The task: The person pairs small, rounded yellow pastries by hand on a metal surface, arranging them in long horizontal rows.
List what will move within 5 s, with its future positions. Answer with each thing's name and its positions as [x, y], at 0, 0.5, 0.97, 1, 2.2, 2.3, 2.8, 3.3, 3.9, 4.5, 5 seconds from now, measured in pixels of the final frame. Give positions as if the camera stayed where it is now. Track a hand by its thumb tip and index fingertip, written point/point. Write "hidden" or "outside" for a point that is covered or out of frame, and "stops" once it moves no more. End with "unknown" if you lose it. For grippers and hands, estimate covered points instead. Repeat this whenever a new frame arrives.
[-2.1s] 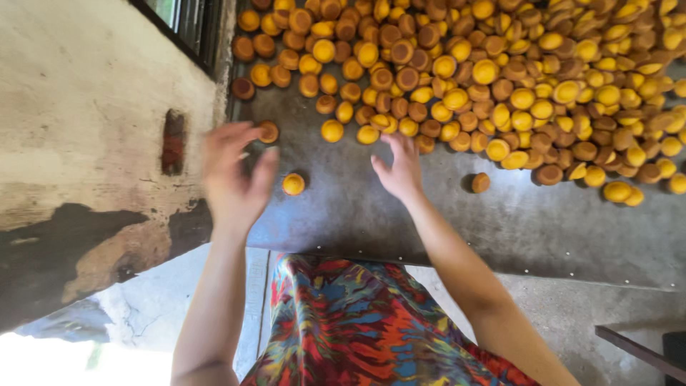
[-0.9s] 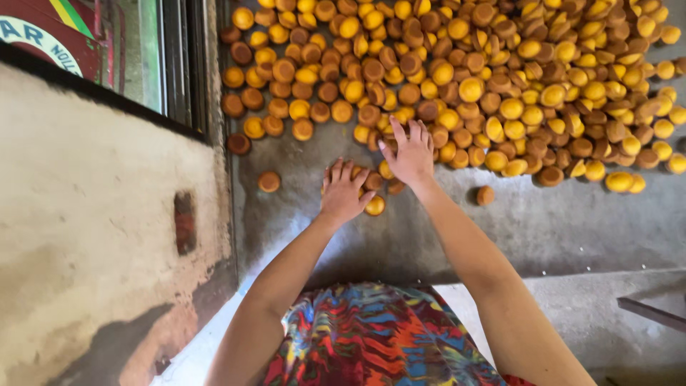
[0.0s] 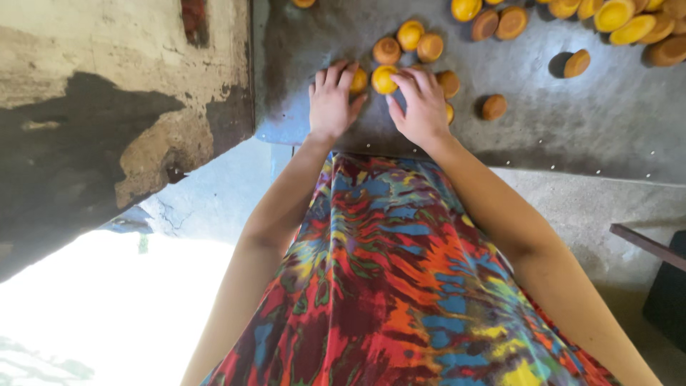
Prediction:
round yellow pastry: [357, 79] [289, 85] [275, 79] stops
round yellow pastry: [385, 79] [365, 84] [298, 76] stops
round yellow pastry: hidden [375, 59] [375, 59] [375, 59] [325, 69] [341, 72] stops
round yellow pastry: [387, 50] [387, 50] [387, 50] [387, 50] [387, 50] [387, 50] [350, 29] [356, 85] [354, 73] stops
round yellow pastry: [447, 113] [447, 113] [447, 113] [447, 113] [447, 113] [447, 113] [432, 100] [385, 85] [369, 72] stops
round yellow pastry: [430, 47] [430, 47] [430, 47] [430, 47] [430, 47] [430, 47] [430, 47] [430, 47] [412, 67] [390, 93] [393, 80]
round yellow pastry: [447, 84] [447, 84] [447, 84] [447, 84] [447, 84] [447, 84] [447, 84] [447, 84] [424, 78] [410, 83] [410, 78]
round yellow pastry: [411, 34] [411, 34] [411, 34] [411, 34] [411, 34] [411, 34] [411, 34] [411, 34] [411, 34] [411, 34] [384, 36]
round yellow pastry: [493, 107] [493, 107] [493, 107] [493, 107] [493, 107] [493, 107] [493, 107] [493, 107] [493, 107] [493, 107] [460, 91]
left hand: [362, 103]/[353, 63] [298, 99]/[280, 66] [273, 103]/[252, 53] [268, 102]/[247, 50] [311, 103]/[316, 61] [319, 97]/[321, 52] [359, 48]/[353, 10] [356, 110]/[361, 78] [402, 49]/[426, 33] [386, 110]/[394, 85] [385, 49]/[397, 15]
right hand: [389, 98]/[393, 75] [360, 96]/[361, 70] [308, 81]/[320, 63] [317, 78]/[328, 61] [327, 89]/[339, 68] [350, 94]/[361, 77] [419, 108]/[436, 88] [374, 91]/[391, 81] [415, 83]/[436, 73] [403, 96]/[418, 91] [454, 96]/[473, 86]

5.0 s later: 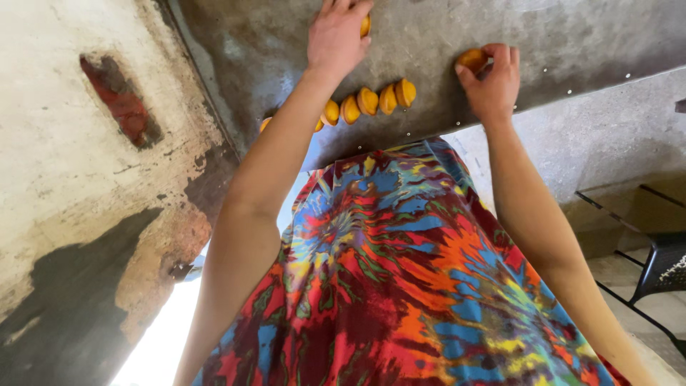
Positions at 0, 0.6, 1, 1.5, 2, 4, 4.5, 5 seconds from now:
round yellow pastry: [364, 25] [396, 58] [435, 72] [447, 76] [421, 109] stops
round yellow pastry: [472, 61] [474, 69] [460, 72] [467, 74] [440, 103] stops
round yellow pastry: hidden hidden hidden hidden [417, 8] hidden [406, 107] [406, 107]
round yellow pastry: hidden hidden hidden hidden outside hidden [423, 103] [423, 103]
round yellow pastry: hidden hidden hidden hidden hidden [503, 67] [510, 87] [510, 87]
round yellow pastry: hidden hidden hidden hidden hidden hidden outside [595, 2]
left hand: [370, 48]/[371, 5] [384, 75]/[407, 43] [432, 88]/[438, 54] [437, 94]/[445, 47] [421, 25]/outside [471, 95]/[474, 48] unknown
right hand: [465, 66]/[486, 49] [460, 85]/[477, 68] [451, 82]/[466, 67] [465, 70]/[475, 56] [446, 0]/outside [487, 66]/[504, 49] outside [530, 34]/[541, 7]

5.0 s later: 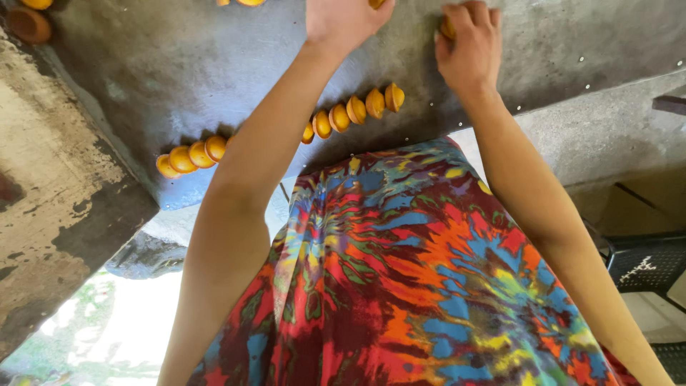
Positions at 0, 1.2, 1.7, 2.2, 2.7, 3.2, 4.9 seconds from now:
round yellow pastry: [448, 27] [380, 112] stops
round yellow pastry: hidden hidden [399, 25] [414, 108] [405, 114] [405, 114] hidden
round yellow pastry: hidden hidden [477, 16] [433, 76] [423, 97] stops
round yellow pastry: hidden hidden hidden hidden hidden [350, 25] [486, 76]
round yellow pastry: hidden hidden hidden hidden hidden [511, 30] [509, 63]
right hand: [442, 42]/[446, 14] outside [493, 38]/[500, 14] [443, 93]/[450, 70] outside [505, 44]/[515, 17] [504, 71]/[511, 50]

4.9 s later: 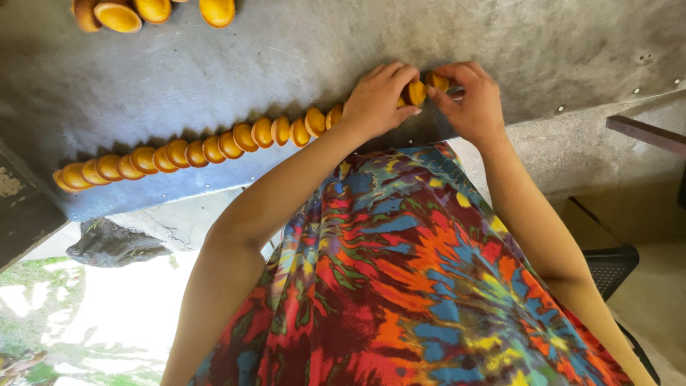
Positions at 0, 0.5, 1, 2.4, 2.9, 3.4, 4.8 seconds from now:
round yellow pastry: hidden hidden [500, 23] [451, 105] hidden hidden hidden
round yellow pastry: hidden hidden hidden [522, 8] [475, 102] [469, 103] hidden

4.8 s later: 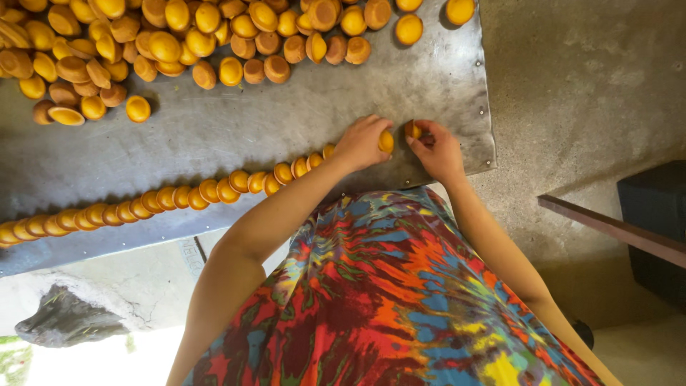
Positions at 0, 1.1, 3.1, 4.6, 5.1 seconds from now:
round yellow pastry: [408, 29] [424, 86] hidden hidden hidden
round yellow pastry: [460, 10] [461, 88] hidden [506, 165] [506, 165]
left hand: [389, 158]/[392, 126] [427, 105]/[428, 70] outside [87, 152]/[55, 127] [87, 98]/[61, 58]
right hand: [410, 139]/[418, 124] [453, 100]/[461, 81] unknown

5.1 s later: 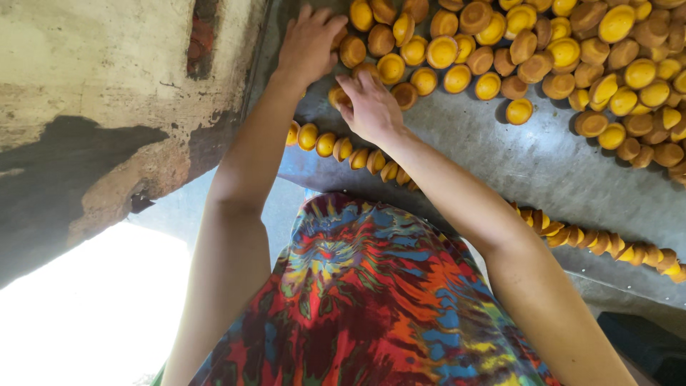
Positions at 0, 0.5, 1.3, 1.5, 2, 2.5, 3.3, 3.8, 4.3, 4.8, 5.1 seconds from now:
round yellow pastry: [339, 38] [299, 45] [301, 46] [301, 46] [305, 56] [295, 72] stops
round yellow pastry: hidden hidden [330, 44] [320, 29] [317, 27] [306, 43] stops
round yellow pastry: [340, 98] [353, 129] [353, 129] [353, 129] [353, 129] [353, 129] [363, 123] [313, 77] [296, 102] [290, 113] [285, 119]
round yellow pastry: hidden hidden [367, 94] [367, 94] [367, 94] [367, 94] [378, 90] [375, 119] [353, 134] [312, 124] [293, 128]
left hand: [331, 57]/[339, 14] [291, 43]/[288, 20] [309, 83]/[293, 33] [313, 87]/[290, 37] [324, 57]/[302, 20] outside [369, 120]/[357, 91] [320, 89]/[303, 77] [297, 114]/[294, 94] [282, 138]/[285, 101] [283, 136]/[290, 95]
right hand: [342, 105]/[344, 81] [338, 74]/[337, 51] [332, 54]/[329, 25] [323, 34]/[321, 11] [318, 27]/[320, 2] [378, 35]/outside [378, 95]/[384, 71] [372, 129]/[379, 119] [347, 141]/[357, 123] [305, 129]/[323, 115] [316, 125]/[335, 115]

